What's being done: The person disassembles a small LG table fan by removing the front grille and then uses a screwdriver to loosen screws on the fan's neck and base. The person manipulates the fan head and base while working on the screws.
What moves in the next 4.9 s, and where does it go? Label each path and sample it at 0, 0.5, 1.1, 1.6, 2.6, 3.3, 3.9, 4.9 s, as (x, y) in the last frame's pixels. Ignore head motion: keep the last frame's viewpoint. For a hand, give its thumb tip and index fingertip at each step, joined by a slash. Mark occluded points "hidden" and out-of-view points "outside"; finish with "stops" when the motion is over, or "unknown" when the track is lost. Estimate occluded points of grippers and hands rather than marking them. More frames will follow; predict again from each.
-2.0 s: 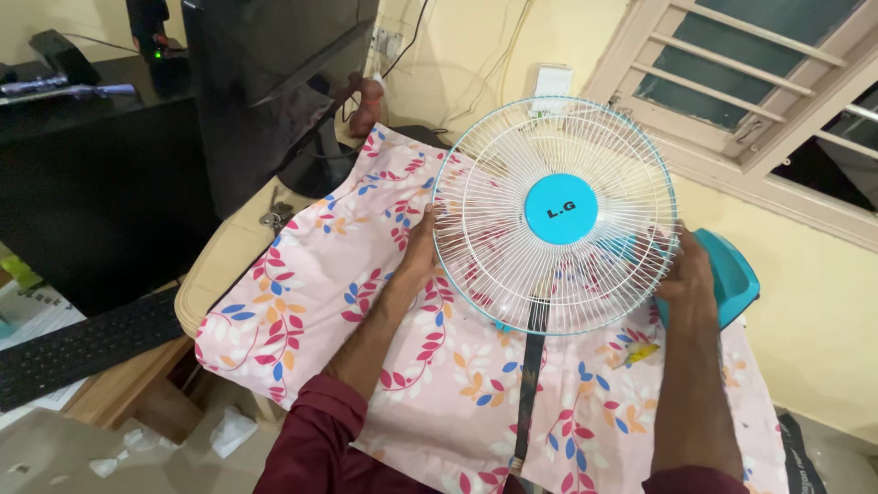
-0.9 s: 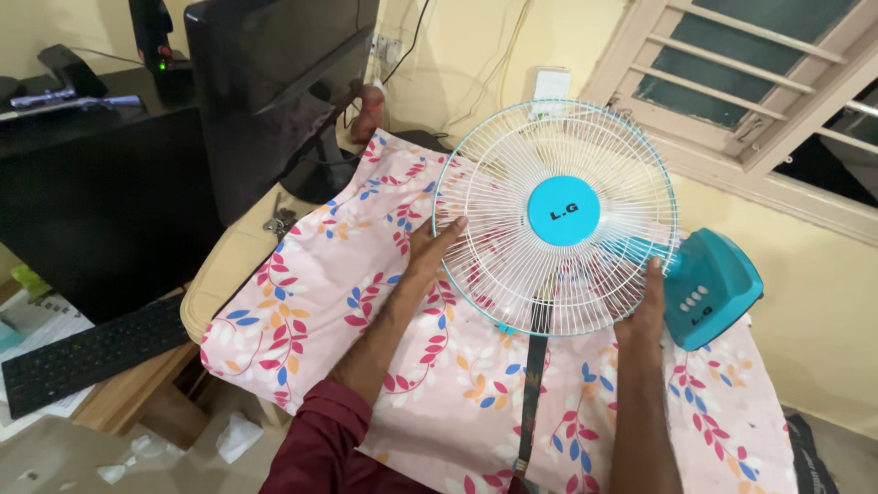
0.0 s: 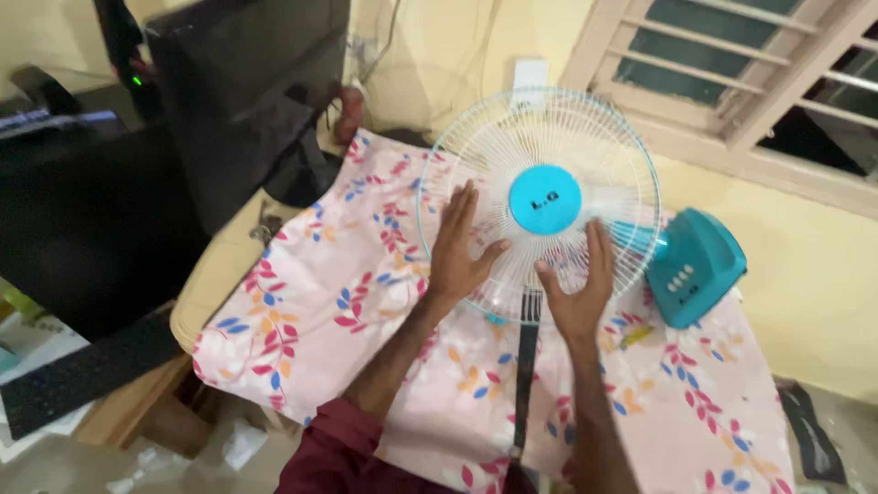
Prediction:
left hand: (510, 244)/(473, 187) (455, 219)/(480, 204) (429, 171)/(425, 159) (427, 175)/(434, 170) (460, 178)/(423, 164) (493, 223)/(418, 186) stops
right hand: (549, 276)/(596, 229) (591, 258)/(557, 226) (645, 268)/(651, 257) (595, 262)/(604, 254) (578, 262)/(603, 252) (631, 285)/(617, 273) (653, 266)/(632, 249) (650, 247)/(620, 246)

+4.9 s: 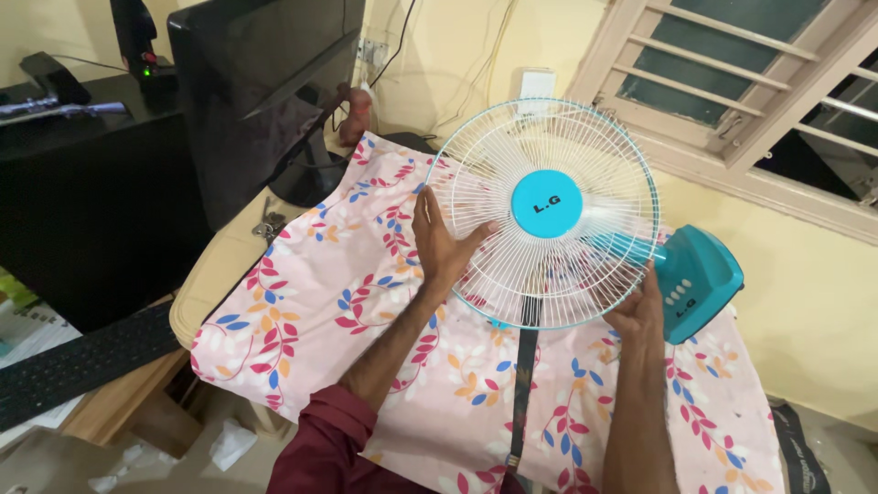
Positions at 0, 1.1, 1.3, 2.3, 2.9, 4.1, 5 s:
left hand: (495, 229)/(425, 190) (471, 224)/(427, 198) (475, 225)/(454, 199) (477, 226)/(440, 202) (477, 223)/(443, 198) (433, 240)/(431, 238) (432, 266)/(430, 252)
right hand: (649, 262)/(620, 260) (672, 234)/(632, 232) (669, 233)/(635, 235) (668, 239)/(656, 236) (670, 220)/(652, 220) (608, 318)/(604, 310) (581, 328)/(590, 318)

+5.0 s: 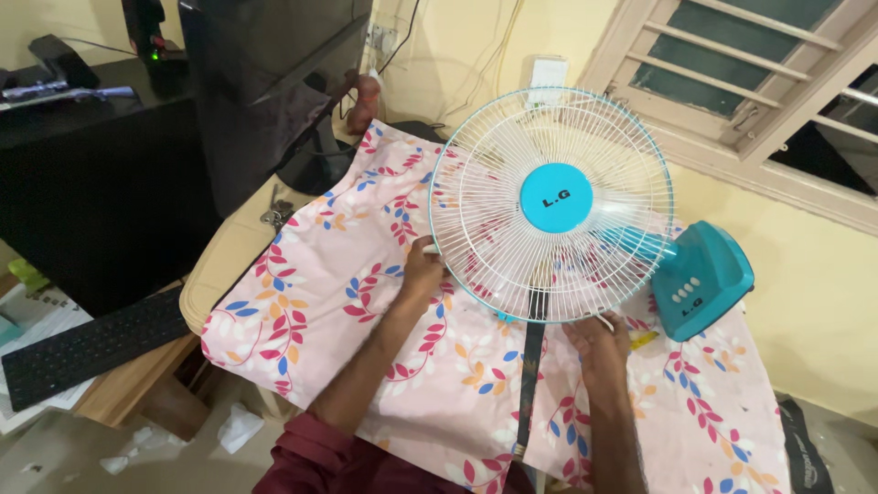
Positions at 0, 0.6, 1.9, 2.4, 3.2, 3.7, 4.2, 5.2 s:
turquoise and white LG table fan: (556, 198) (570, 175) (567, 171) (562, 176) (561, 182) (559, 180) (550, 175) (563, 169)
yellow-handled screwdriver: (639, 342) (639, 342) (639, 342) (639, 342) (639, 342) (639, 342) (639, 342) (614, 349)
left hand: (442, 256)/(439, 242) (457, 245)/(449, 229) (483, 270)/(482, 248) (494, 280)/(500, 245) (500, 261)/(486, 249) (493, 270)/(483, 244) (457, 249)/(459, 212) (492, 242)/(481, 221)
right hand: (590, 320)/(599, 310) (597, 305)/(608, 297) (560, 302)/(560, 297) (556, 308)/(564, 297) (543, 305)/(550, 313) (539, 305)/(544, 303) (530, 302)/(539, 303) (613, 360)/(609, 336)

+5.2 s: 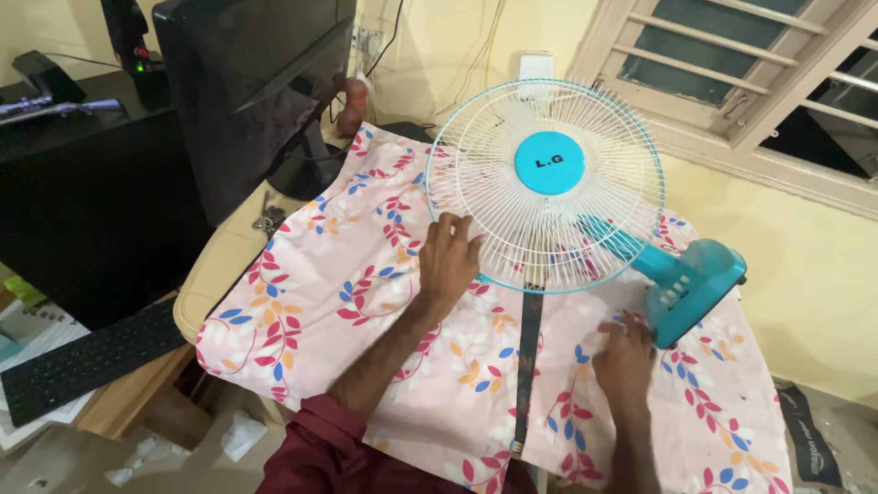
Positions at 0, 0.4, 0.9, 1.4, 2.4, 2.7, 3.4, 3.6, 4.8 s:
yellow-handled screwdriver: (607, 343) (599, 344) (544, 324) (499, 299) (532, 306) stops
left hand: (481, 240)/(469, 219) (503, 248)/(487, 238) (504, 247)/(486, 233) (495, 245)/(484, 228) (488, 293)/(483, 230) (494, 298)/(484, 231) stops
right hand: (609, 352)/(604, 329) (614, 347)/(606, 328) (560, 335)/(557, 324) (515, 310)/(509, 297) (552, 318)/(546, 304) (551, 323)/(545, 305) (548, 314)/(546, 308) stops

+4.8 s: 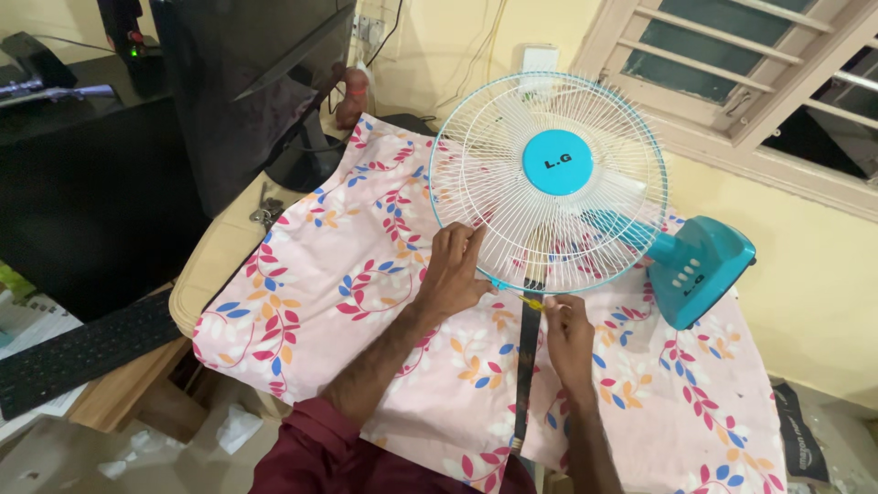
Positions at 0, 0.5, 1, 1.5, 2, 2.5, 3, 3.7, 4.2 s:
left hand: (496, 292)/(483, 228) (484, 278)/(517, 242) (494, 295)/(508, 236) (486, 273)/(512, 240) (492, 273)/(509, 232) (494, 283)/(509, 236) (490, 277)/(507, 240) stops

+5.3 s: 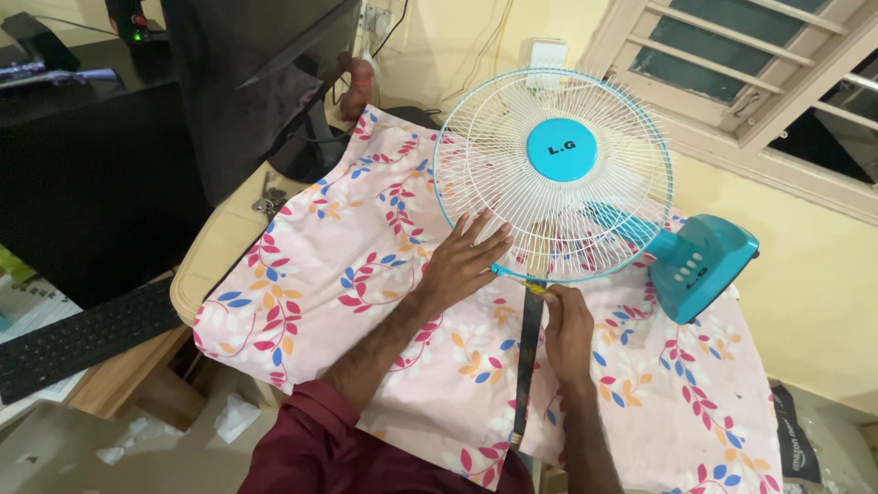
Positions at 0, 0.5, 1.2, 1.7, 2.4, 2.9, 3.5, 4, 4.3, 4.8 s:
turquoise and white LG table fan: (561, 150) (561, 149) (561, 149) (562, 150) (562, 150) (548, 183) (547, 184) (545, 181) (544, 182) (568, 188)
yellow-handled screwdriver: (536, 288) (539, 293) (532, 293) (533, 292) (535, 298) (594, 289) (629, 291) (753, 339) (740, 323) (759, 332)
left hand: (493, 272)/(510, 240) (490, 273)/(508, 240) (492, 271)/(511, 240) (493, 271)/(510, 243) (499, 267)/(513, 250) (500, 299)/(516, 256) (457, 215)/(418, 202) (452, 215)/(414, 198) (453, 216)/(454, 229) (466, 224)/(469, 217)
right hand: (553, 295)/(549, 292) (545, 302)/(557, 293) (546, 299)/(545, 302) (545, 303)/(548, 299) (557, 299)/(548, 308) (584, 295)/(594, 297) (573, 295)/(603, 284) (678, 296)/(738, 327) (663, 293)/(710, 306) (679, 312)/(726, 317)

